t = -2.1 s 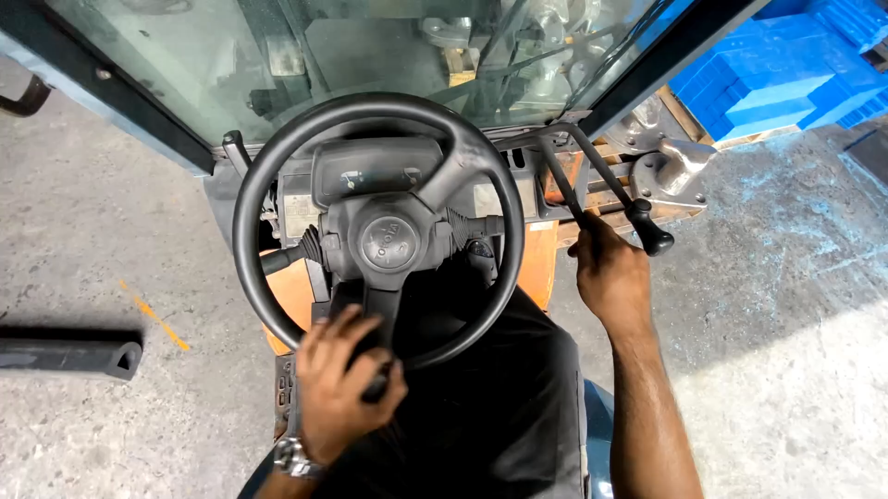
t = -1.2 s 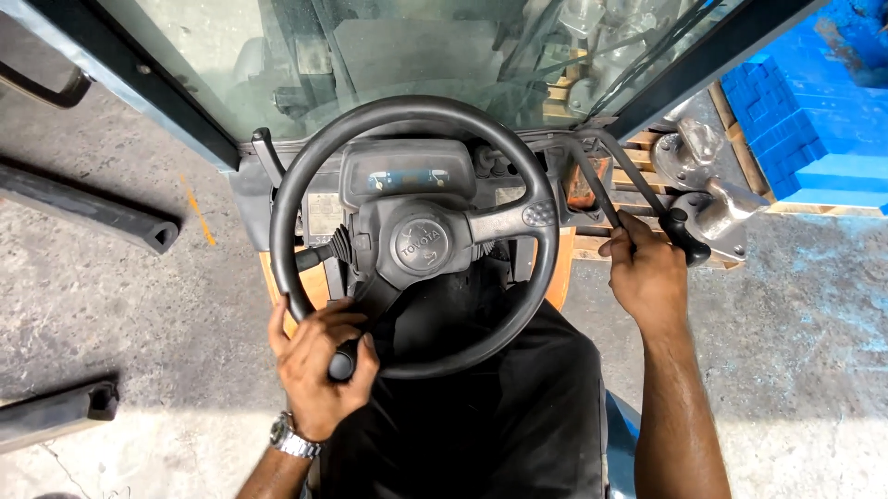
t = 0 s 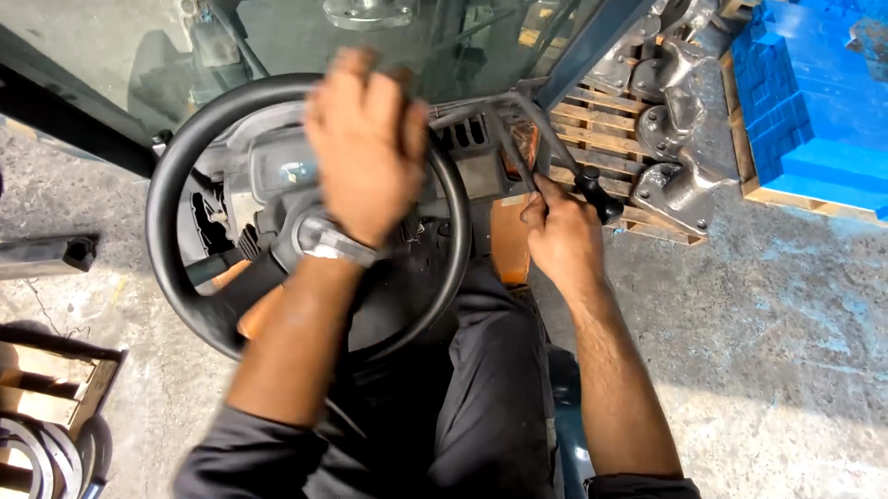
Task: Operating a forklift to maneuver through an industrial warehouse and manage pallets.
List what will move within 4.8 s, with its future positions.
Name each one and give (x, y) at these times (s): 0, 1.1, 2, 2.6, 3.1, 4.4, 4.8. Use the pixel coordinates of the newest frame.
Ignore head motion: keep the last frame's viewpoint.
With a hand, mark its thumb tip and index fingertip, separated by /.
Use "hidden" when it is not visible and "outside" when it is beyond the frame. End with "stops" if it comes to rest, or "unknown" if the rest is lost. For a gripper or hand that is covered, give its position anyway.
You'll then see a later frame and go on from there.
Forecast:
black steering wheel: (309, 222) (345, 245) (376, 239) (377, 243) (374, 229) (391, 237) (386, 241)
black hydraulic lift lever: (522, 164) (542, 173) (583, 210) (583, 234) (594, 235) hidden hidden
hydraulic lever with black knob: (555, 144) (555, 144) (555, 144) (555, 144) (555, 144) (610, 219) (608, 218)
left hand: (420, 105)/(401, 74) (386, 385)/(359, 364) (450, 384)/(452, 369) (277, 233)/(233, 192) (360, 102)/(339, 89) (394, 393)/(393, 377) (277, 209)/(263, 198)
right hand: (534, 196)/(535, 176) (560, 219)/(562, 198) (597, 260)/(601, 237) (592, 287)/(603, 268) (601, 290)/(611, 263) (637, 253)/(637, 233) (637, 244)/(634, 226)

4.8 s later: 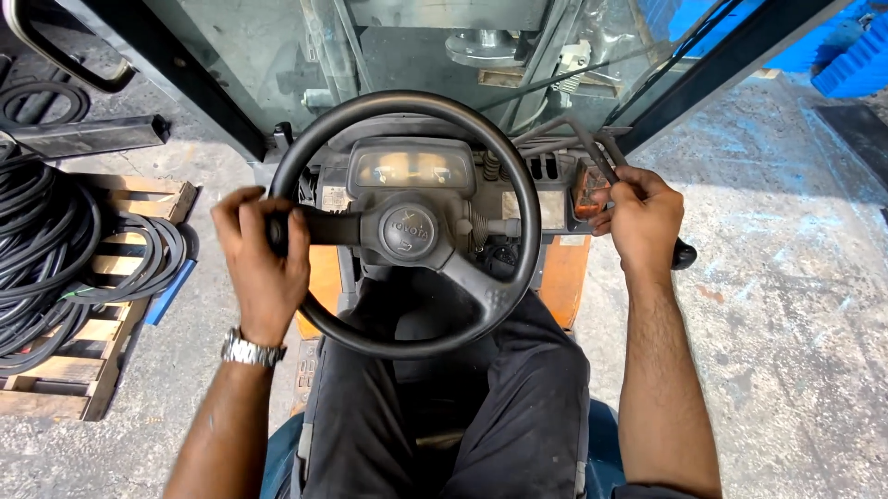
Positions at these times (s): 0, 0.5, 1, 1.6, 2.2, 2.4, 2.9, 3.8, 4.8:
black steering wheel: (404, 226) (402, 230) (406, 227) (410, 230) (394, 245) (390, 252) (390, 243) (389, 246) (375, 256)
hydraulic lever with black knob: (604, 165) (591, 161) (597, 159) (605, 166) (583, 173) (582, 181) (569, 171) (579, 173) (568, 182)
left hand: (297, 215)/(281, 207) (409, 105)/(394, 90) (401, 104)/(385, 88) (380, 340)/(362, 327) (419, 117)/(397, 98) (332, 152)/(311, 135) (287, 211)/(262, 197) (542, 313)/(542, 286) (290, 177)/(264, 157)

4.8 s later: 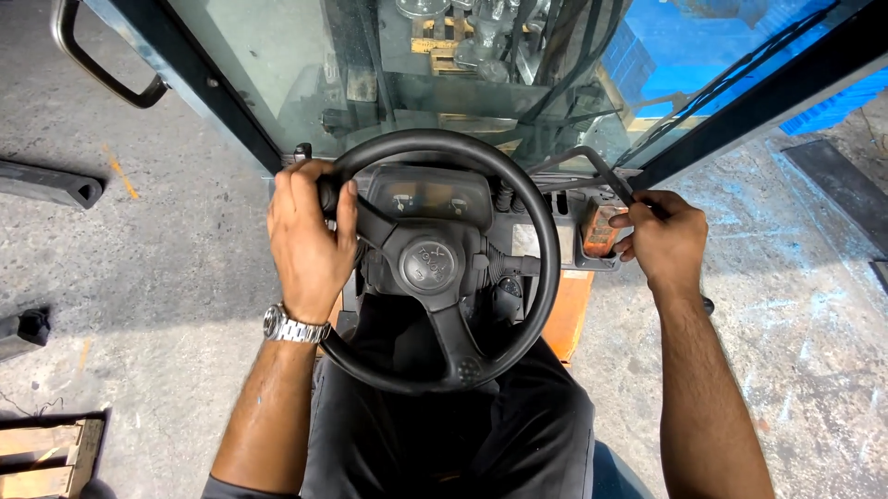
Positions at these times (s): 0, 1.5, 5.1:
hydraulic lever with black knob: (620, 187) (618, 174) (647, 244)
left hand: (352, 186)/(329, 168) (326, 250)/(297, 232) (330, 252)/(296, 224)
right hand: (639, 208)/(632, 197) (637, 192)/(630, 183) (617, 331)/(625, 320)

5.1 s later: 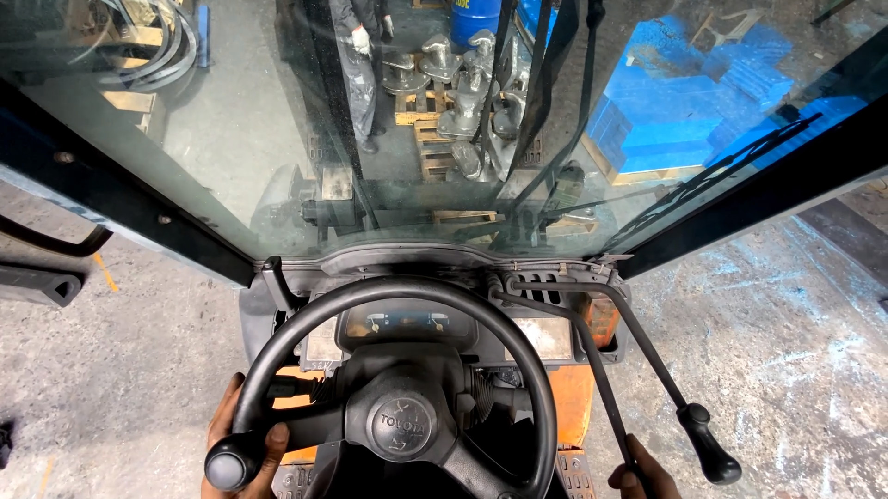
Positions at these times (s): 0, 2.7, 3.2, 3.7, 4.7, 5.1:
black steering wheel: (397, 416) (405, 418) (392, 449) (398, 429) (390, 421) (393, 417)
hydraulic lever with black knob: (652, 356) (623, 327) (622, 324) (617, 315) (611, 300) (615, 303)
left hand: (288, 425)/(252, 387) outside (290, 490)/(254, 428) (295, 471)/(266, 438) (333, 355)/(283, 327) (328, 347)/(286, 321)
right hand: (631, 467)/(639, 446) (653, 369)/(638, 349) (653, 367)/(640, 347) (649, 355)/(638, 342) (637, 325)/(628, 318) (641, 324)/(629, 318)

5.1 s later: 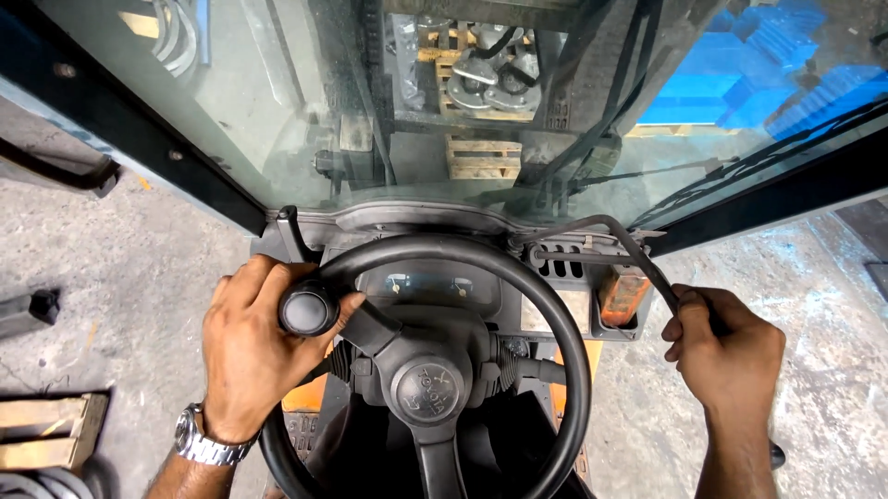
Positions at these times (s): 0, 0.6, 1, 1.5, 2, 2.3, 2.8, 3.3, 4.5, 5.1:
black steering wheel: (425, 384) (432, 399) (429, 392) (434, 361) (437, 365) (447, 372) (446, 375) (450, 372) (447, 378) (451, 380)
black hydraulic lift lever: hidden hidden hidden (668, 321) (660, 340) (661, 353) (661, 349) (663, 350) stops
hydraulic lever with black knob: (656, 277) (663, 288) (656, 288) (715, 346) stops
left hand: (356, 306)/(311, 275) (351, 311)/(303, 295) (373, 274)/(324, 259) (410, 270)/(368, 233) (319, 373)/(295, 341) (325, 382)/(307, 344) (324, 398)/(310, 338) (317, 421)/(321, 370) (276, 476)/(363, 430) (281, 473)/(363, 430)
right hand: (693, 302)/(678, 294) (699, 315)/(681, 310) (688, 316)/(677, 309) (712, 390)/(699, 367) (697, 431)/(688, 397) (699, 431)/(688, 398) (701, 429)/(691, 398) (699, 431)/(689, 399) (706, 437)/(696, 407) (707, 441)/(696, 410)

